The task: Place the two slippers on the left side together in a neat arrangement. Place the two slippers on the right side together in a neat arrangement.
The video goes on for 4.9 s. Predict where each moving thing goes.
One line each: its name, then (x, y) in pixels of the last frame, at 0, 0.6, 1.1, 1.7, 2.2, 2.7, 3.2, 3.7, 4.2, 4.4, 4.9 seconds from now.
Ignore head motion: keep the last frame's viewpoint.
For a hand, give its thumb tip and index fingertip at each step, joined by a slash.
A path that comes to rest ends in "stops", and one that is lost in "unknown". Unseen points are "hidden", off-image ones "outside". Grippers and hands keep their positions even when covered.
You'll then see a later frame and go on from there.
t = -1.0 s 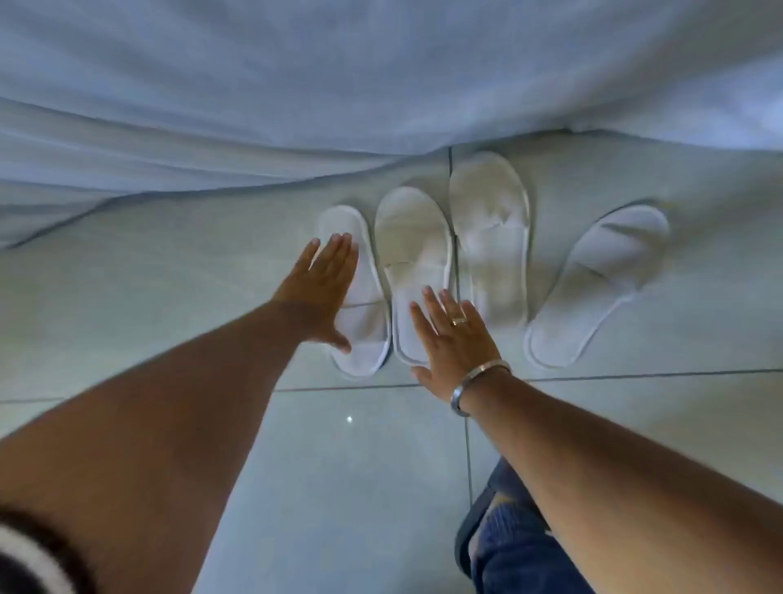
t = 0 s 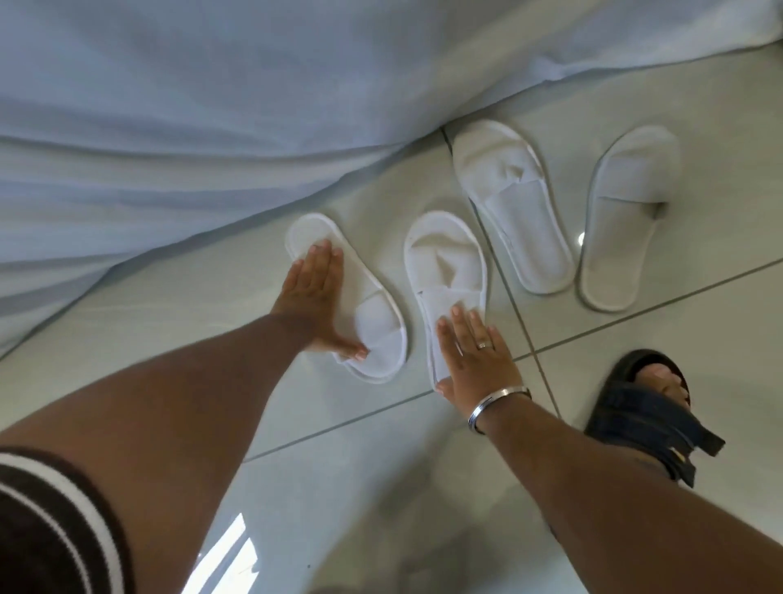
white slipper: (349, 298) (291, 302) (317, 274) (351, 277) (319, 331) (296, 338) (289, 348) (286, 345) (291, 343) (289, 346) (265, 300)
white slipper: (448, 298) (401, 371) (358, 394) (299, 368) (253, 365) (224, 379) (209, 379) (214, 385) (213, 385) (209, 389) (209, 333)
left hand: (366, 353)/(328, 245) (316, 356)/(272, 254) (321, 346)/(287, 296) (274, 354)/(223, 314) (274, 422)/(244, 344) (244, 449)/(225, 363) (239, 444)/(211, 361) (243, 449)/(217, 368) (245, 450)/(217, 366) (246, 456)/(214, 369) (468, 249)/(455, 189)
right hand: (443, 389)/(444, 320) (438, 377)/(438, 321) (403, 376)/(404, 327) (416, 351)/(394, 311) (370, 418)/(345, 368) (326, 426)/(306, 360) (323, 433)/(299, 368) (323, 425)/(295, 363) (318, 422)/(298, 363) (306, 417)/(286, 360) (635, 290)/(628, 227)

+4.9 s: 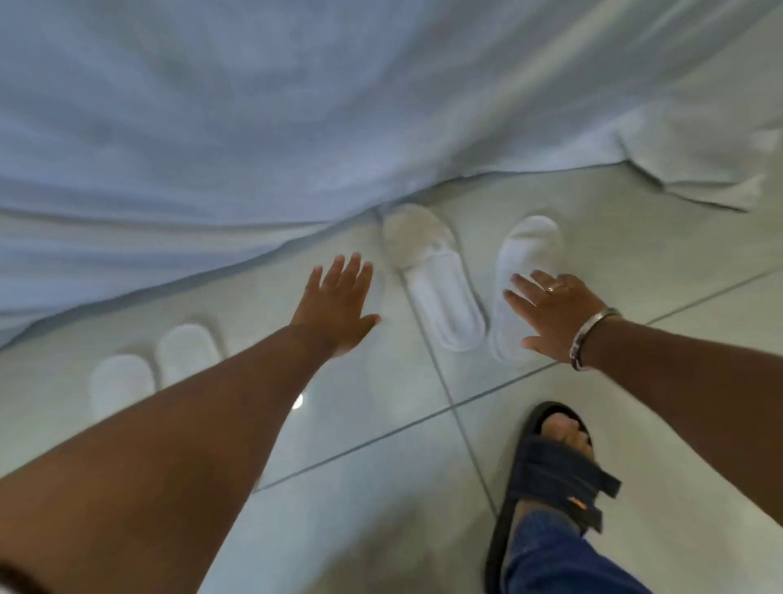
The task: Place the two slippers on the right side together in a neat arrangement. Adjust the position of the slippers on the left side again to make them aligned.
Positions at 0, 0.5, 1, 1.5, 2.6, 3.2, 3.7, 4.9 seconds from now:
white slipper: (434, 277) (440, 266) (458, 259) (479, 268) (487, 290) (552, 275) (561, 268) (558, 268)
white slipper: (526, 287) (553, 276) (582, 270) (595, 277) (546, 281) (597, 257) (620, 255) (612, 259)
left hand: (386, 312)/(375, 260) (458, 307)/(441, 268) (449, 265)/(441, 238) (468, 288)/(464, 261) (498, 347)/(490, 287) (573, 330)/(557, 270) (578, 323)/(567, 262) (418, 357)/(408, 304)
right hand: (529, 349)/(520, 296) (553, 333)/(568, 285) (570, 316)/(591, 275) (610, 312)/(621, 280) (565, 317)/(583, 287) (614, 323)/(625, 295) (620, 343)/(632, 307) (488, 362)/(474, 321)

